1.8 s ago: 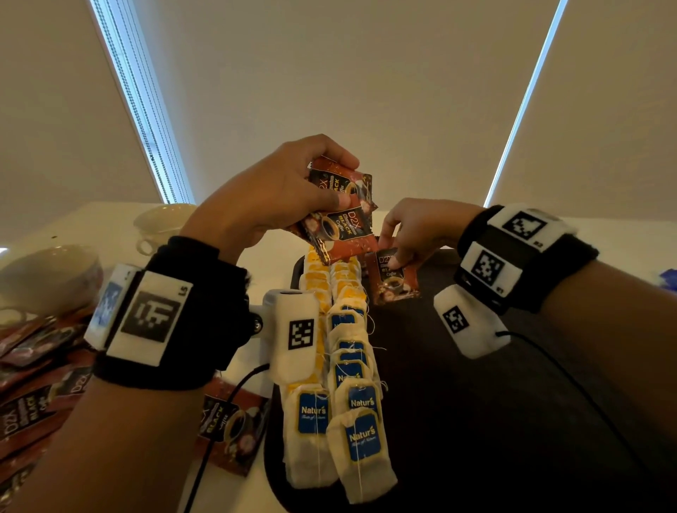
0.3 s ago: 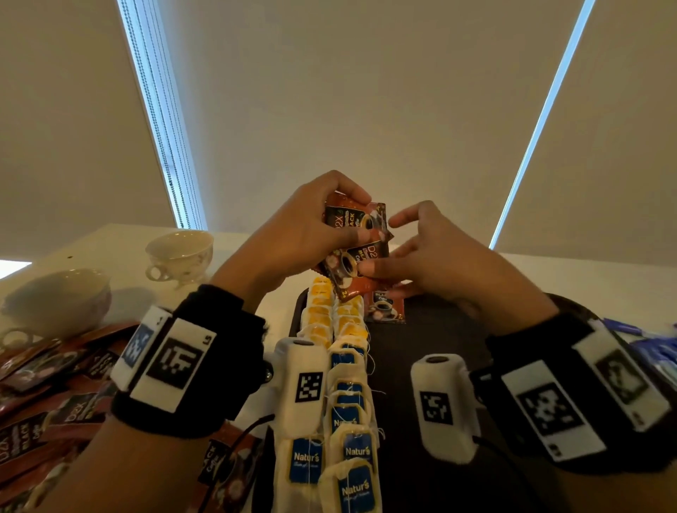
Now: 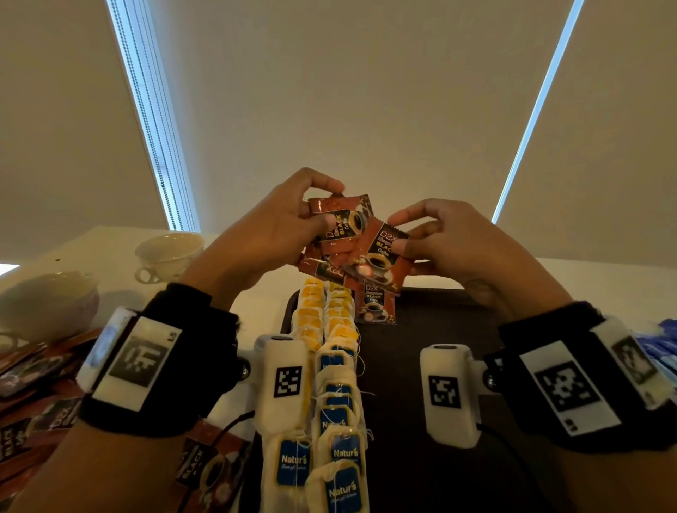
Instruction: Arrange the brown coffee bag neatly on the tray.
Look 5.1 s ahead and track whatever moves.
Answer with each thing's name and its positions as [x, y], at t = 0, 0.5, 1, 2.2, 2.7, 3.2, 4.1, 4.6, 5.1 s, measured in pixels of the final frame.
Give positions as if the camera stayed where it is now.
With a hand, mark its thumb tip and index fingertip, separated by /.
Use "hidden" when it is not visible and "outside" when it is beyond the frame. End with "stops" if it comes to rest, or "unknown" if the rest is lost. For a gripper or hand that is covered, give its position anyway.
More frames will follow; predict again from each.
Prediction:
bunch of brown coffee sachets: [336, 227] [343, 226] [350, 242] [342, 277] [324, 241] [329, 245] [334, 284] [319, 299] hidden
brown coffee sachet: [379, 255] [386, 300] [384, 321] hidden [371, 297] stops
brown coffee sachet: hidden hidden hidden [379, 269] [402, 314] [377, 325] [369, 307] stops
brown coffee sachet: hidden hidden hidden hidden hidden hidden [344, 269] [362, 269] [397, 345]
left hand: [338, 209]/[346, 184] [336, 204]/[339, 195] [345, 221]/[343, 214] [382, 256]/[368, 246] [335, 209]/[326, 206] [342, 215]/[331, 213] [366, 262]/[357, 259] [359, 274]/[355, 275] [339, 246]/[345, 244]
right hand: [391, 243]/[389, 221] [396, 288]/[399, 281] [391, 310]/[397, 303] [381, 257]/[381, 267] [422, 314]/[423, 312] [396, 324]/[399, 323] [352, 265]/[353, 252] [380, 261]/[380, 261] [416, 339]/[415, 340]

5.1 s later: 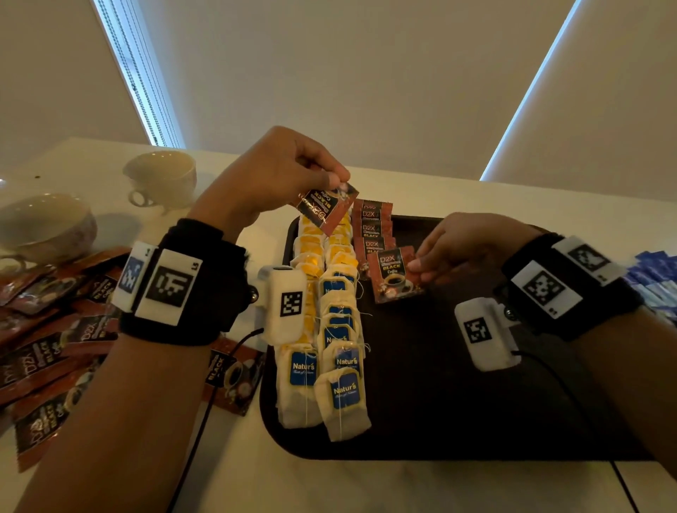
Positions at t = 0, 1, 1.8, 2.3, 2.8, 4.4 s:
brown coffee sachet: [395, 274] [375, 248] stops
brown coffee sachet: [327, 206] [345, 209] [380, 196] [391, 300] [382, 284] hidden
left hand: [342, 175]/[349, 173] [352, 186]/[363, 167] [373, 216]/[366, 203] [356, 169]/[349, 169] [357, 174]/[349, 176] [107, 454]/[86, 310]
right hand: [411, 267]/[410, 268] [382, 192]/[388, 211] [399, 191]/[401, 185] [395, 280]/[393, 267] [387, 270]/[397, 237] [327, 393]/[322, 352]

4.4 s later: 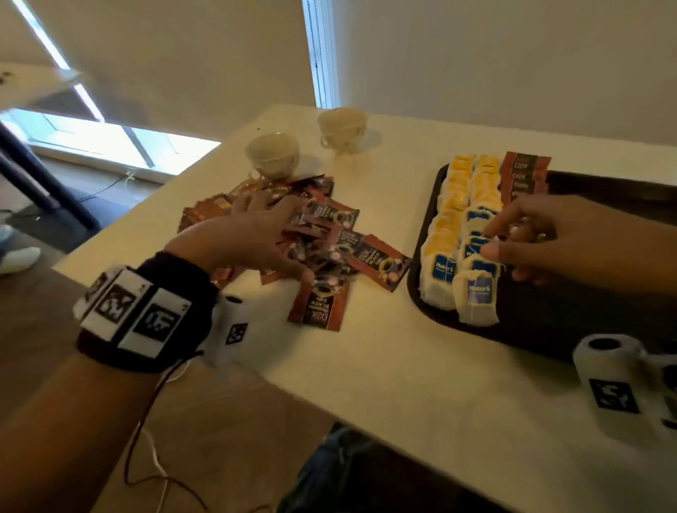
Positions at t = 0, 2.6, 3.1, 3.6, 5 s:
bunch of brown coffee sachets: [291, 212] hidden hidden hidden [466, 123]

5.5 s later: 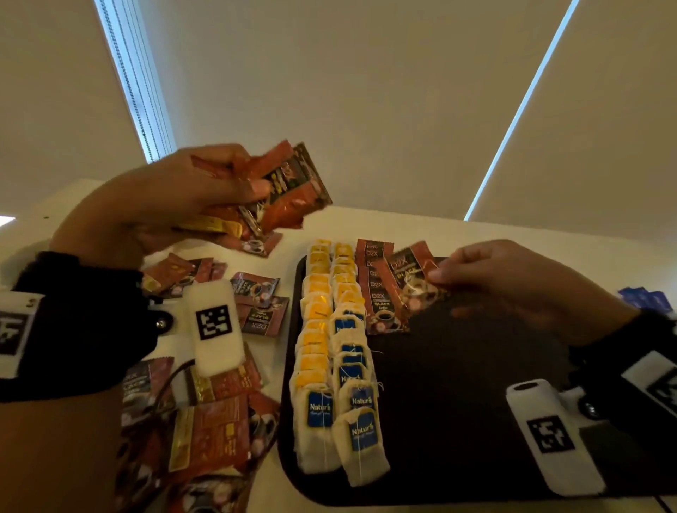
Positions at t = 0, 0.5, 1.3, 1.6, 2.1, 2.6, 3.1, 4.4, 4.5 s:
bunch of brown coffee sachets: [270, 194] [263, 186] [291, 215] [297, 239] [290, 228] [301, 222] [274, 192] [289, 208] [291, 209]
brown coffee sachet: [413, 279] [392, 341] [387, 334] stops
brown coffee sachet: hidden hidden hidden [332, 238] [348, 230] [371, 209] [424, 362] [396, 358] [396, 356]
left hand: [276, 189]/[274, 185] [268, 184]/[261, 174] [305, 213]/[299, 207] [323, 238]/[312, 232] [324, 245]/[343, 221] [322, 234]/[333, 217] [279, 203]/[289, 180] [299, 214]/[308, 191] [299, 217]/[310, 194]
right hand: [429, 278]/[431, 282] [416, 339]/[417, 344] [384, 279]/[397, 284] [341, 232]/[357, 216] [370, 225]/[365, 215] [390, 213]/[390, 214] [427, 337]/[424, 329] [391, 366]/[387, 341] [390, 363]/[387, 341]

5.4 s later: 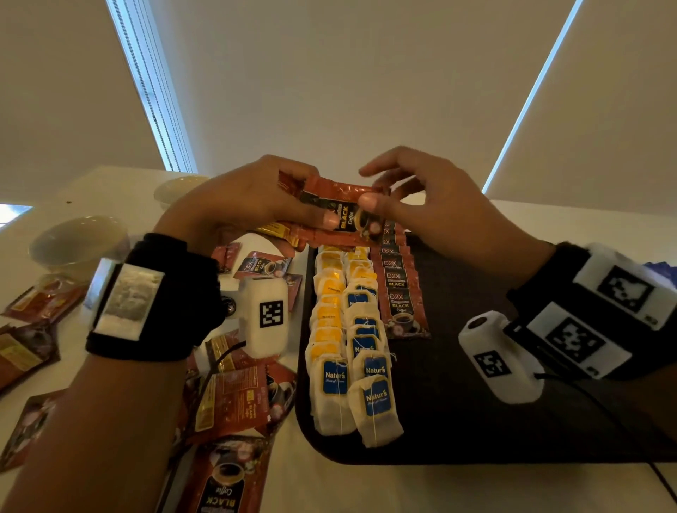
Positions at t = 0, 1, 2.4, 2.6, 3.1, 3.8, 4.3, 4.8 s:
bunch of brown coffee sachets: [307, 212] [307, 195] [322, 216] [319, 203] [320, 203] [344, 228] [342, 218] [336, 217]
brown coffee sachet: [347, 209] [411, 336] [405, 328] stops
brown coffee sachet: hidden hidden [370, 238] [425, 290] [416, 351] [413, 334] stops
brown coffee sachet: hidden hidden hidden hidden hidden [381, 247] [398, 250] [432, 286]
left hand: [340, 221]/[339, 208] [332, 195]/[332, 182] [365, 225]/[351, 221] [339, 198]/[336, 197] [329, 203]/[340, 199] [365, 236]/[376, 215] [372, 226]/[383, 201] [367, 206]/[357, 205]
right hand: [360, 191]/[360, 173] [425, 327]/[433, 340] [384, 231]/[391, 230] [435, 285]/[437, 284] [436, 348]/[436, 356] [385, 246]/[389, 219] [415, 248]/[419, 232] [464, 253]/[448, 252]

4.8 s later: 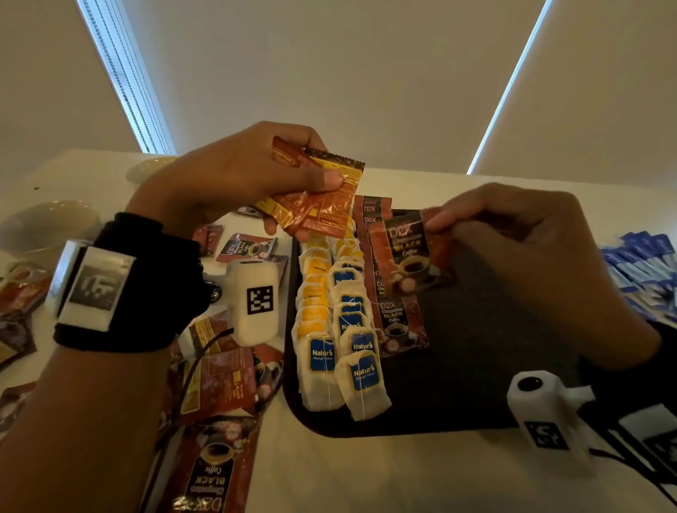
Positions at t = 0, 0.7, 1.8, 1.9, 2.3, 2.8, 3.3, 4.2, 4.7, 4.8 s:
bunch of brown coffee sachets: [315, 190] [306, 189] [293, 208] [308, 213] [339, 196] [353, 204] [341, 199] [325, 196] stops
brown coffee sachet: [413, 254] [404, 347] stops
brown coffee sachet: hidden hidden [368, 211] [368, 222] [381, 247] [377, 261] [429, 345] [411, 368] [410, 362] [409, 357]
left hand: [347, 176]/[337, 177] [334, 176]/[327, 175] [341, 155]/[338, 208] [361, 173]/[347, 223] [380, 222]/[374, 220] [395, 238]/[379, 237] [391, 213]/[378, 223] [372, 207]/[362, 216] [364, 202]/[360, 212] [364, 202]/[360, 212]
right hand: [448, 222]/[431, 222] [413, 323]/[405, 316] [406, 224]/[404, 213] [405, 241]/[398, 230] [410, 236]/[407, 218] [418, 268]/[412, 254] [446, 331]/[438, 328] [426, 354]/[432, 358] [420, 349]/[432, 353] [420, 348]/[432, 351]

